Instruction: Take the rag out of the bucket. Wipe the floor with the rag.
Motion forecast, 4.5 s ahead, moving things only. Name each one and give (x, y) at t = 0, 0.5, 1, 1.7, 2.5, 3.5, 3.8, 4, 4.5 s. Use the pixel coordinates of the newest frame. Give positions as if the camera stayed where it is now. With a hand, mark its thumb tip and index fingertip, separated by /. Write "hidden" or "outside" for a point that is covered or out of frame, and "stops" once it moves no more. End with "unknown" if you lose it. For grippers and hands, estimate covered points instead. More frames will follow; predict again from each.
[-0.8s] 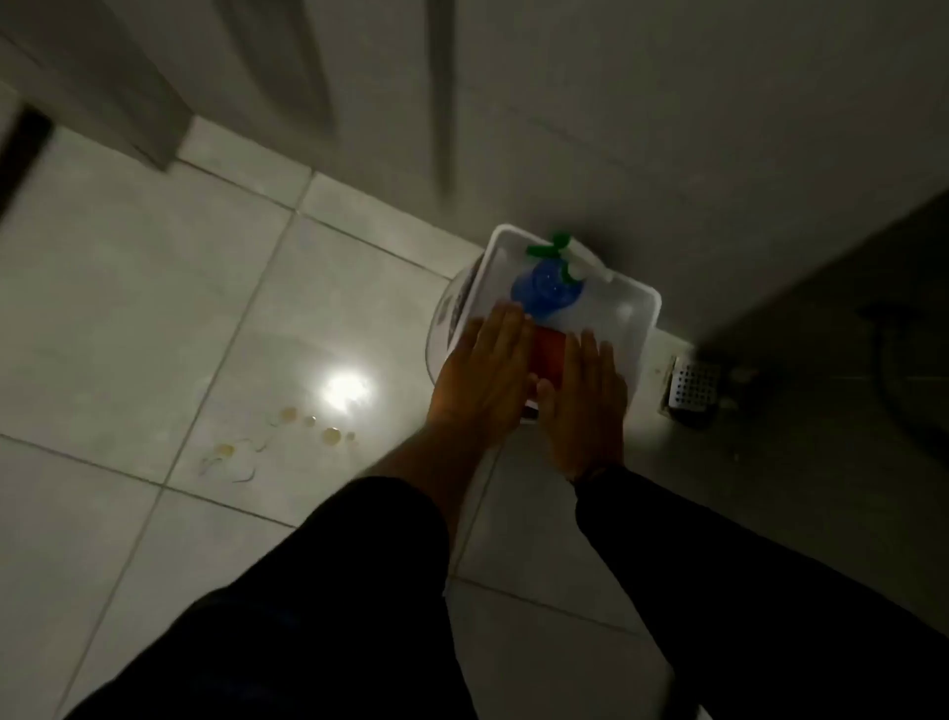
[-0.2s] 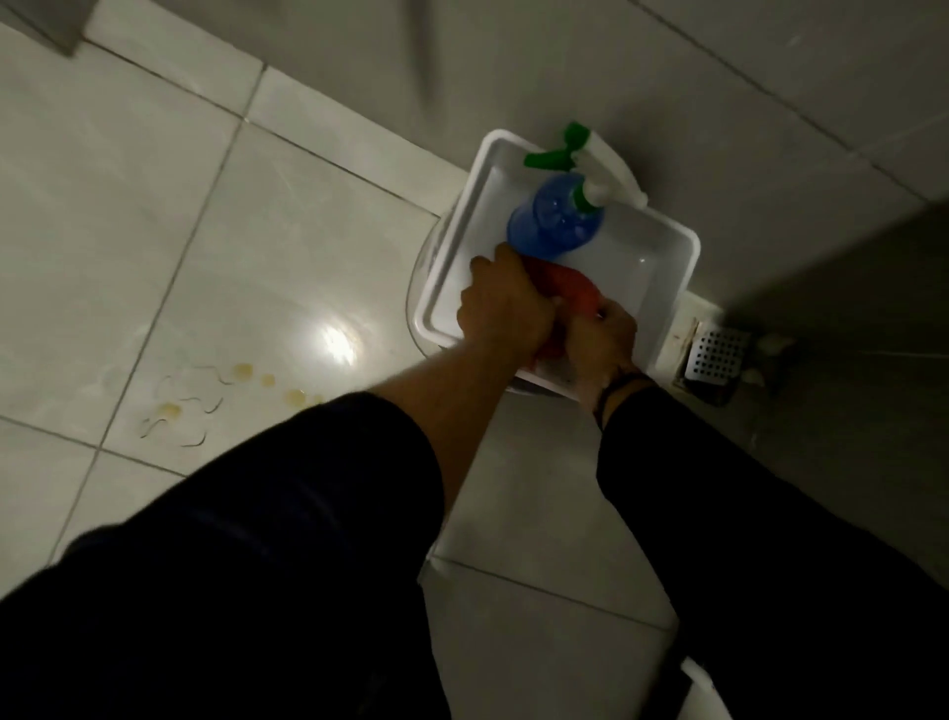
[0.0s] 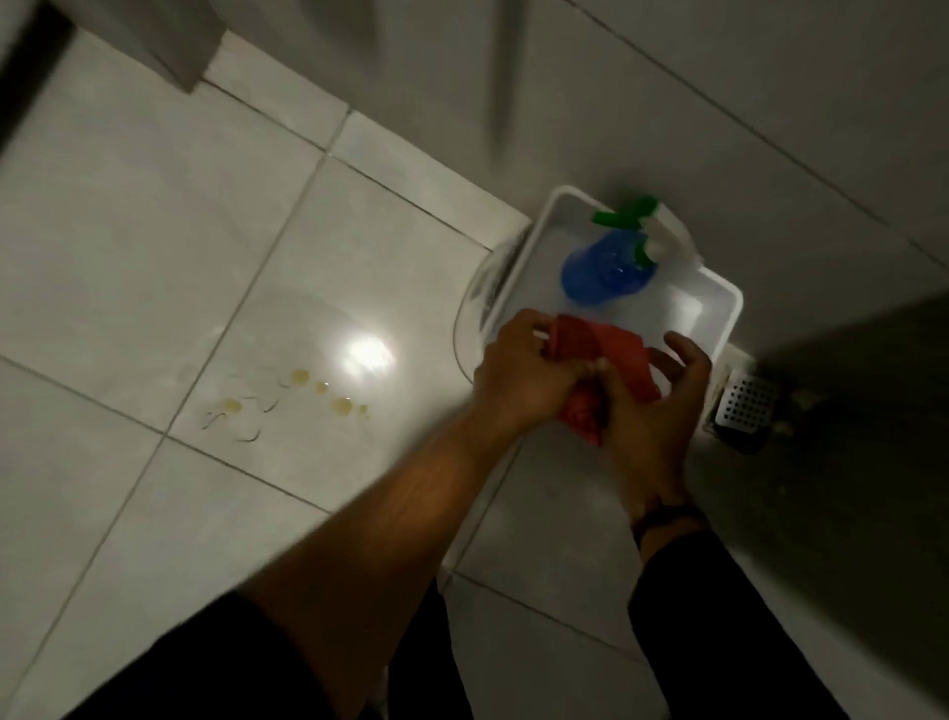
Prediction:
red rag: (598, 374) (274, 464) (219, 370) (269, 438) (256, 407) (381, 395) (375, 412) (312, 352) (248, 362)
left hand: (598, 358)/(563, 329) (226, 434)/(246, 428) (192, 469)/(160, 457) (205, 474)/(162, 461) stops
right hand: (602, 364)/(657, 335) (232, 524)/(213, 424) (209, 384)/(197, 349) (257, 465)/(240, 430) (258, 436)/(241, 398) (361, 410)/(369, 371) (362, 437)/(370, 399) (297, 375)/(306, 338) (229, 396)/(227, 354)

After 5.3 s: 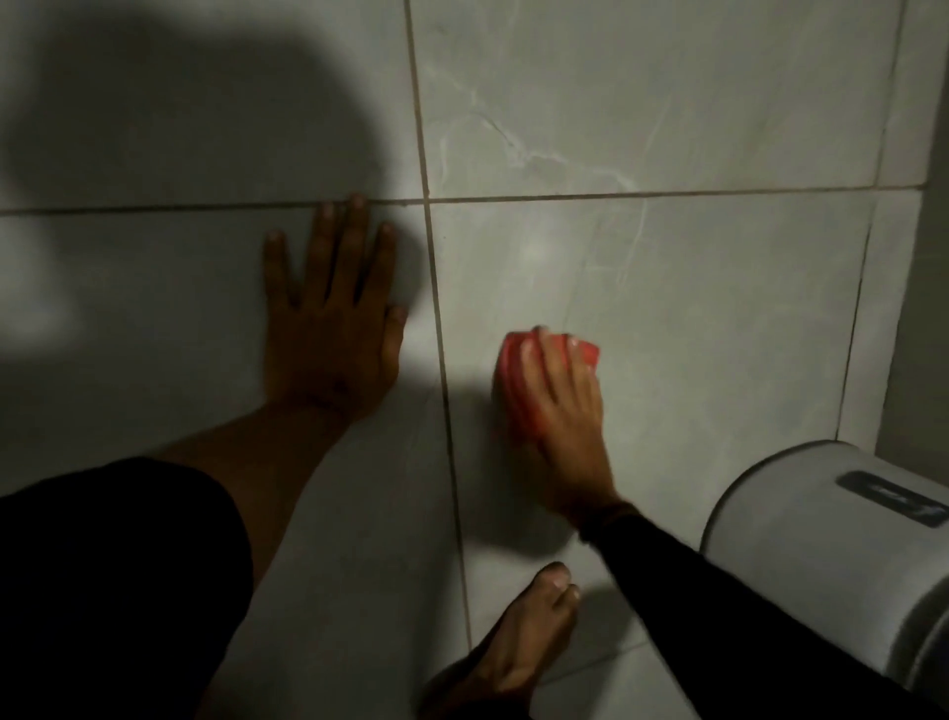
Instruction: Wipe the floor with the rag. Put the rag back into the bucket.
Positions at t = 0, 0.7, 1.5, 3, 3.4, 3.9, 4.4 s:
red rag: (544, 377) (463, 228) (549, 479) (685, 327) (540, 460) outside outside
left hand: (390, 304)/(372, 221) (386, 299)/(367, 221) (388, 303)/(372, 221) (389, 306)/(373, 224) (438, 373)/(407, 310) outside outside
right hand: (511, 382)/(536, 316) (421, 276)/(437, 185) (511, 510)/(516, 453) (632, 332)/(678, 294) (520, 478)/(520, 436) outside outside

